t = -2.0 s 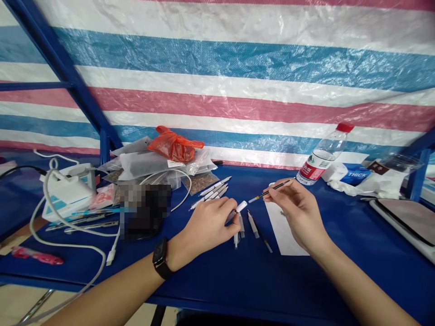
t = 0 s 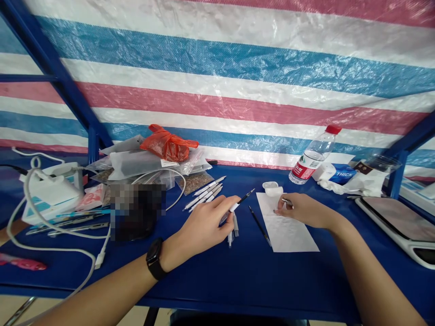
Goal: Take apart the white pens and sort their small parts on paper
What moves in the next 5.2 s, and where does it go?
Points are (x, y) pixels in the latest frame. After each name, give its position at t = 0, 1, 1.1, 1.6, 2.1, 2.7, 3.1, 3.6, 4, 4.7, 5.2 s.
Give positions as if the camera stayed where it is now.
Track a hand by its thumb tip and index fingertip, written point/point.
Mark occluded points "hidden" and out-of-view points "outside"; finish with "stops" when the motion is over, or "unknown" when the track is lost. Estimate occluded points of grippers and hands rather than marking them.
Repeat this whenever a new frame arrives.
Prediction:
white pen barrel: (232, 208) (237, 217) (237, 216) (238, 216) (237, 215) (239, 217) (237, 206) (238, 209) (236, 208) (236, 208) (221, 193)
black ink refill: (245, 197) (250, 205) (250, 204) (249, 203) (249, 202) (251, 206) hidden hidden hidden hidden hidden
gray pen grip with metal tip: (287, 203) (281, 191) (279, 191) (278, 192) (273, 189) (267, 192) (257, 196) (253, 203) (248, 204) (246, 206) (232, 189)
left hand: (228, 211)/(240, 201) (235, 223)/(248, 213) (236, 224)/(248, 213) (235, 224)/(246, 212) (234, 222)/(246, 211) (235, 222)/(249, 209) (235, 210)/(244, 206) (237, 211)/(241, 210) (237, 211)/(241, 205) (237, 211)/(238, 209) (219, 196)/(218, 196)
right hand: (274, 209)/(280, 213) (261, 188)/(262, 193) (261, 188)/(261, 194) (259, 188)/(259, 194) (270, 180)/(260, 179) (262, 191)/(259, 183) (253, 199)/(253, 193) (256, 189)/(260, 209) (248, 197)/(256, 210) (247, 199)/(252, 210) (250, 192)/(259, 210)

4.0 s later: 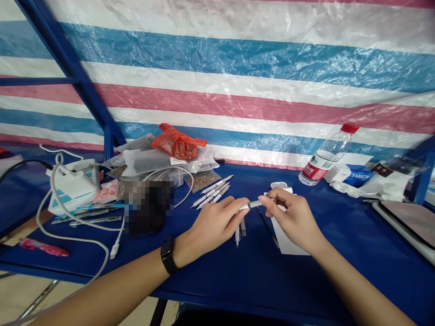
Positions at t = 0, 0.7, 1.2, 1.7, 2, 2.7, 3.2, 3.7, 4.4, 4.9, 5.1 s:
white pen barrel: (244, 207) (245, 207) (229, 192) hidden hidden hidden hidden hidden hidden hidden hidden
gray pen grip with metal tip: (257, 204) (255, 205) (240, 188) hidden hidden hidden hidden hidden hidden hidden hidden
white pen barrel: (237, 234) (237, 234) (237, 234) (237, 234) (239, 218) (244, 211) (246, 216) (250, 219) (248, 215) (248, 213) (244, 211)
black ink refill: (268, 227) (268, 227) (268, 227) (263, 232) (263, 231) (280, 189) (262, 208) (265, 209) hidden hidden hidden
gray pen grip with metal tip: (243, 227) (243, 227) (243, 227) (243, 227) (241, 222) (237, 217) (238, 220) (277, 193) (261, 201) (263, 204) (259, 201)
left hand: (245, 210)/(249, 205) (245, 211)/(246, 209) (227, 195)/(226, 195) (232, 201)/(222, 205) (238, 225)/(231, 225) (247, 212)/(237, 225) (253, 217)/(241, 231) (261, 224)/(248, 238) (257, 220)/(246, 233) (253, 218)/(244, 228) (251, 217)/(242, 227)
right hand: (258, 197)/(265, 210) (256, 198)/(261, 210) (259, 192)/(268, 210) (259, 219)/(264, 224) (258, 219)/(260, 221) (299, 181)/(295, 184) (256, 212)/(252, 210) (284, 190)/(284, 191) (260, 201)/(263, 203) (258, 196)/(270, 211) (257, 203)/(258, 200)

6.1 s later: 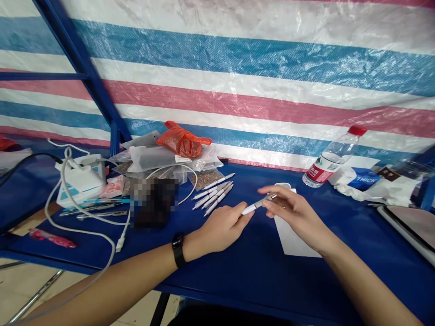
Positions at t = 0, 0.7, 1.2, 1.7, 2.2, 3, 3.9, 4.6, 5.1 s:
bunch of white pens: (215, 194) (215, 194) (215, 194) (227, 188) (235, 191) (257, 201) (242, 215) (236, 214) (238, 217)
left hand: (252, 214)/(242, 224) (237, 206)/(234, 207) (212, 191)/(207, 191) (222, 197)/(217, 186) (229, 202)/(229, 200) (273, 211)/(263, 200) (254, 204)/(259, 206) (247, 208)/(249, 207) (248, 207)/(248, 208)
right hand: (260, 199)/(261, 205) (266, 193)/(268, 204) (284, 215)/(293, 217) (290, 215)/(289, 218) (277, 197)/(285, 208) (266, 204)/(267, 188) (249, 238)/(244, 200) (243, 245)/(239, 199) (238, 260)/(237, 198)

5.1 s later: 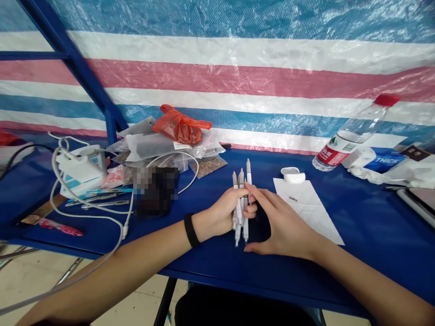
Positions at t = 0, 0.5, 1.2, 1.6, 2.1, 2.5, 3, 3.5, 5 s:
bunch of white pens: (241, 204) (242, 206) (244, 207) (245, 208) (244, 207) (243, 204) (235, 194) (234, 188) (232, 188)
left hand: (253, 194)/(253, 194) (256, 196)/(253, 197) (260, 202)/(255, 201) (258, 201)/(255, 198) (259, 199)/(255, 200) (256, 185)/(254, 195) (247, 178)/(238, 177) (248, 179)/(235, 172) (240, 190)/(237, 181)
right hand: (243, 246)/(241, 184) (246, 230)/(242, 187) (244, 231)/(240, 194) (240, 234)/(239, 192) (241, 232)/(239, 191) (238, 246)/(237, 186) (242, 216)/(238, 212) (244, 216)/(245, 221) (294, 178)/(298, 184)

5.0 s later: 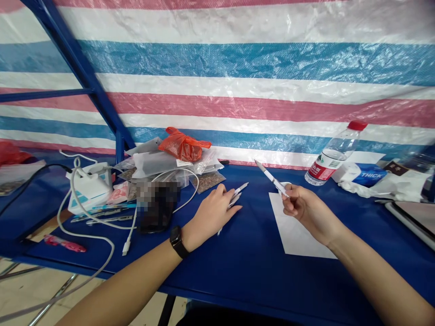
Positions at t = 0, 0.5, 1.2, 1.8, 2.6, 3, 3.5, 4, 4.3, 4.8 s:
white pen barrel: (279, 187) (279, 187) (279, 187) (271, 192) (266, 212) (268, 219) (264, 210) (269, 221) (262, 223) (259, 224)
gray pen grip with metal tip: (262, 168) (263, 169) (263, 167) (254, 169) (276, 199) (280, 201) (275, 199) (283, 200) (273, 195) (275, 197)
bunch of white pens: (230, 203) (222, 209) (219, 211) (221, 211) (215, 214) stops
left hand: (237, 205)/(234, 196) (224, 192)/(226, 197) (207, 224)/(211, 213) (227, 214)/(230, 199) (270, 208)/(270, 224) (275, 210)/(268, 230) (269, 206)/(263, 222) (278, 209)/(271, 225) (276, 206)/(272, 221) (272, 206)/(268, 217)
right hand: (284, 193)/(288, 199) (283, 192)/(287, 200) (283, 194)/(288, 199) (272, 200)/(277, 208) (274, 207)/(277, 210) (267, 199)/(267, 207) (265, 193)/(269, 209) (280, 196)/(269, 197) (274, 193)/(270, 191) (274, 193)/(268, 175)

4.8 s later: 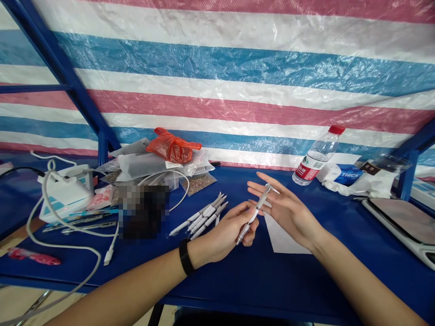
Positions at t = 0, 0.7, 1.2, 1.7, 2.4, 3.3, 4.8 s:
white pen barrel: (248, 225) (251, 222) (252, 226) (251, 224) (254, 231) stops
gray pen grip with metal tip: (263, 197) (266, 196) (298, 177) (286, 205) (286, 194) hidden (286, 188)
small metal spring: hidden hidden (277, 212) (277, 212) (275, 202) stops
left hand: (260, 206)/(257, 217) (262, 208)/(261, 220) (264, 213)/(265, 225) (258, 206)/(260, 224) (268, 215)/(255, 244) (267, 215)/(258, 245) (271, 220)/(265, 241)
right hand: (262, 194)/(256, 176) (266, 194)/(262, 178) (297, 170)/(294, 168) (272, 211)/(277, 215) (275, 197)/(275, 200) (280, 195)/(281, 197) (286, 181)/(280, 179)

